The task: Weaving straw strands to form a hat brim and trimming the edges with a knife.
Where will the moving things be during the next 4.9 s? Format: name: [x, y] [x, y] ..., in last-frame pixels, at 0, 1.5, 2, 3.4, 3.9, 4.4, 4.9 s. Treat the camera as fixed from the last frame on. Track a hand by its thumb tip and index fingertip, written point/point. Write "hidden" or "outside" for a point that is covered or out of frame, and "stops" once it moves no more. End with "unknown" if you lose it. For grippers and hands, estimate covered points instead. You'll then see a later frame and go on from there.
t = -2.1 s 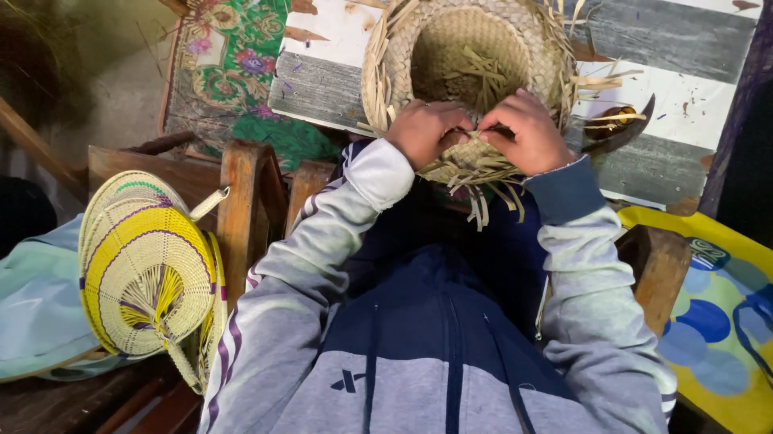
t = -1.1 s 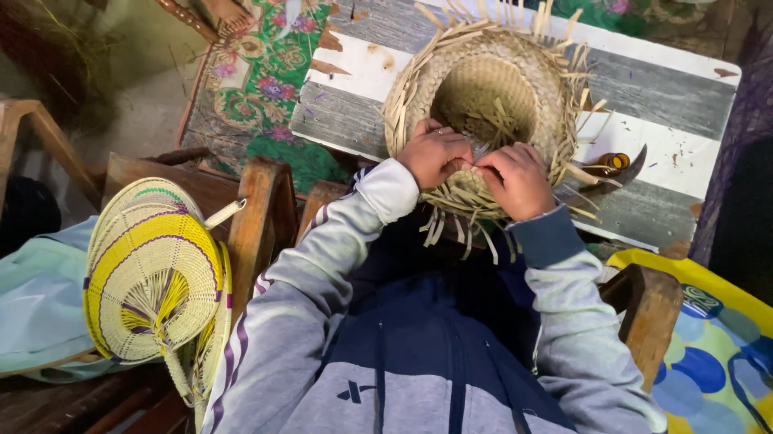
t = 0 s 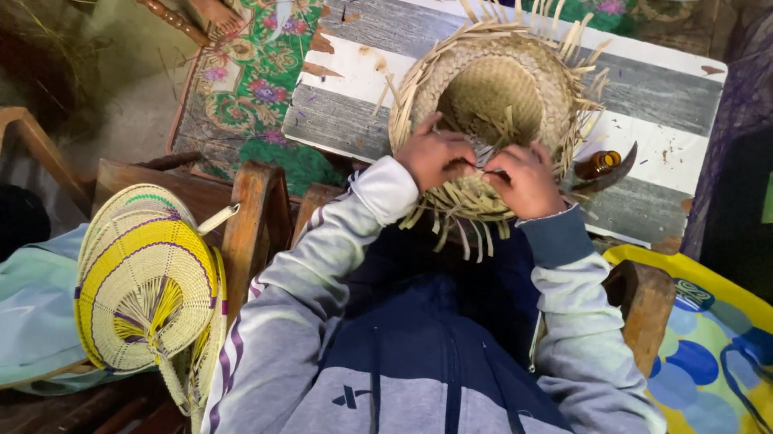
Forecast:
right hand: [488, 178]/[491, 168] [479, 172]/[487, 165] [474, 175]/[477, 173] [479, 174]/[478, 168] [475, 169]/[475, 162] [473, 171]/[479, 165] [469, 176]/[474, 171]

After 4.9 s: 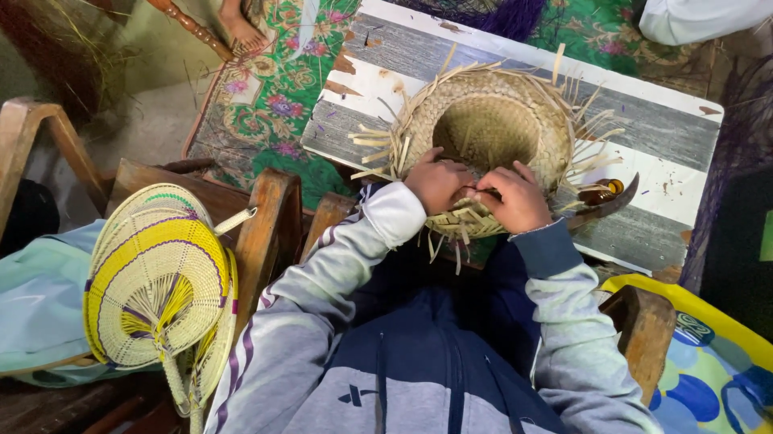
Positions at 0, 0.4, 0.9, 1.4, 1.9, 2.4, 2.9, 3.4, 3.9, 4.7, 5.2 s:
woven straw hat: [486, 145] [489, 140] [493, 144] [494, 143] [498, 144] [505, 143] [505, 147] [497, 148] [494, 145] [497, 151] [499, 149]
left hand: [469, 193]/[465, 186] [466, 185]/[468, 176] [471, 190]/[468, 183] [479, 189]/[475, 183] [479, 198]/[478, 189] [479, 188]/[479, 180] [486, 189]/[482, 184] [486, 192]/[483, 186] [482, 180]/[477, 180] [483, 196]/[480, 191] [494, 198]/[494, 193]
right hand: [477, 194]/[482, 189] [481, 193]/[485, 182] [485, 190]/[487, 188] [489, 185]/[491, 187] [493, 192]/[496, 188] [490, 190]/[494, 184] [492, 192]/[494, 186] [498, 194]/[499, 187] [502, 188]/[502, 180] [493, 194]/[496, 189] [512, 194]/[510, 193]

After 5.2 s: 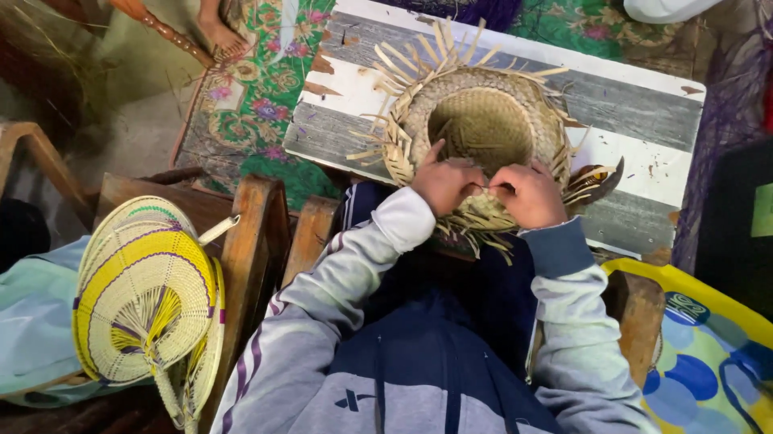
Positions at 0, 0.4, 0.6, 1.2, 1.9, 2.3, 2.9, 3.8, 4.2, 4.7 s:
woven straw hat: [478, 142] [474, 143] [472, 141] [475, 144] [459, 148] [459, 148] [459, 148] [474, 132] [439, 131] [436, 132]
curved knife with wooden handle: [599, 192] [599, 192] [599, 192] [599, 192] [599, 192] [594, 192] [594, 211] [583, 220] [563, 216] [540, 214]
left hand: [479, 192]/[479, 186] [476, 187]/[474, 183] [476, 184]/[469, 181] [477, 183]/[470, 184] outside outside [409, 223]/[412, 213] [446, 198]/[446, 202] [373, 188]/[385, 173] [398, 218]/[397, 210]
right hand: [496, 186]/[494, 185] [482, 189]/[489, 184] [477, 187]/[491, 184] [491, 186]/[495, 193] [599, 201]/[615, 205] [576, 187]/[607, 197] [605, 214]/[611, 209] [579, 233]/[595, 232] [560, 228]/[570, 225] [538, 232]/[549, 225]

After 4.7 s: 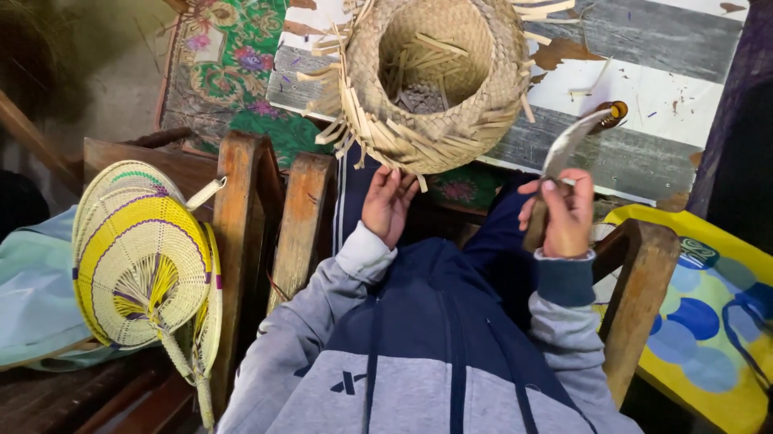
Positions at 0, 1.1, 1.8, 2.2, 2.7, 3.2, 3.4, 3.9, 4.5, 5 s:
woven straw hat: [435, 75] [440, 66] [443, 70] [446, 67] [445, 59] [447, 64] [449, 60] [459, 59] stops
curved knife with wooden handle: [553, 166] [439, 162] [438, 165] [441, 159] [437, 151] [436, 151] [439, 151] [444, 155] [434, 149] [410, 140]
left hand: [397, 175]/[396, 166] [426, 160]/[424, 148] [423, 162]/[424, 161] [422, 154]/[425, 152] [419, 146]/[421, 148] [411, 145]/[418, 136] [420, 150]/[424, 140] [423, 152]/[424, 144] [419, 150]/[420, 142] [421, 150]/[419, 138]
right hand: [548, 184]/[561, 177] [463, 182]/[455, 156] [459, 185]/[452, 160] [460, 179]/[456, 154] [457, 173]/[454, 144] [457, 176]/[451, 146] [460, 174]/[455, 146] [456, 177]/[458, 150] [446, 153]/[455, 136] [421, 141]/[427, 140]

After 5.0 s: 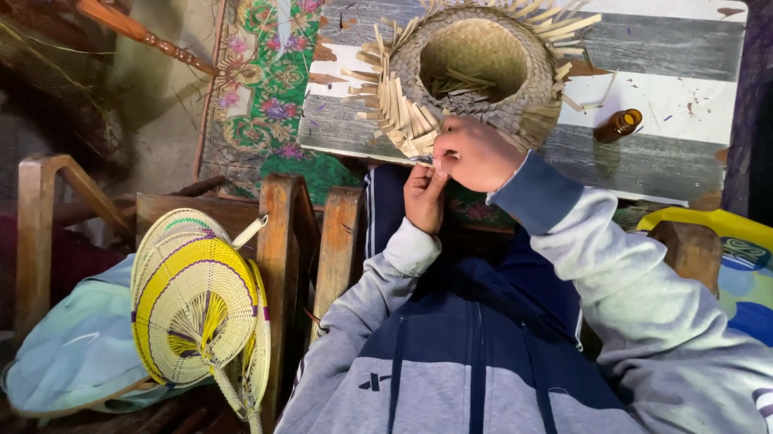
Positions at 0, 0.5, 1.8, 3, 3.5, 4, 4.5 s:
curved knife with wooden handle: [429, 162] [479, 187] [449, 170] [466, 177] [473, 176] [456, 164] [475, 165]
left hand: [439, 170]/[436, 159] [447, 168]/[442, 152] [425, 167]/[422, 154] [444, 172]/[445, 164] [448, 168]/[449, 162] [441, 165]/[444, 164] [453, 167]/[457, 160]
right hand: [440, 160]/[445, 158] [430, 148]/[431, 142] [453, 186]/[470, 161] [470, 195]/[464, 158] [475, 191]/[460, 158] [476, 188]/[457, 162] [479, 178]/[476, 139]

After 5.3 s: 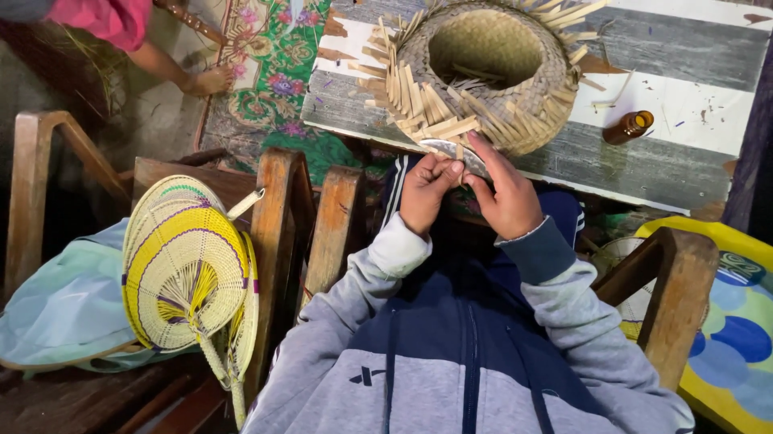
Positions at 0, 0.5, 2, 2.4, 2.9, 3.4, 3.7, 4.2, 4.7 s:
curved knife with wooden handle: [471, 160] [470, 162] [471, 152] [475, 142] [475, 143] [475, 143] [477, 142] [481, 144] [488, 151]
left hand: [456, 166]/[453, 161] [455, 168]/[453, 164] [458, 138]/[443, 111] [457, 146]/[456, 134] [460, 147]/[461, 137] [461, 148]/[463, 136] [462, 146]/[465, 138] [470, 153]/[469, 144] [467, 150]/[466, 146]
right hand: [464, 175]/[467, 137] [467, 177]/[464, 138] [482, 170]/[478, 141] [494, 159]/[488, 132] [496, 161]/[484, 131] [498, 165]/[485, 133] [498, 164]/[485, 133] [499, 164]/[490, 135] [495, 168]/[498, 146]

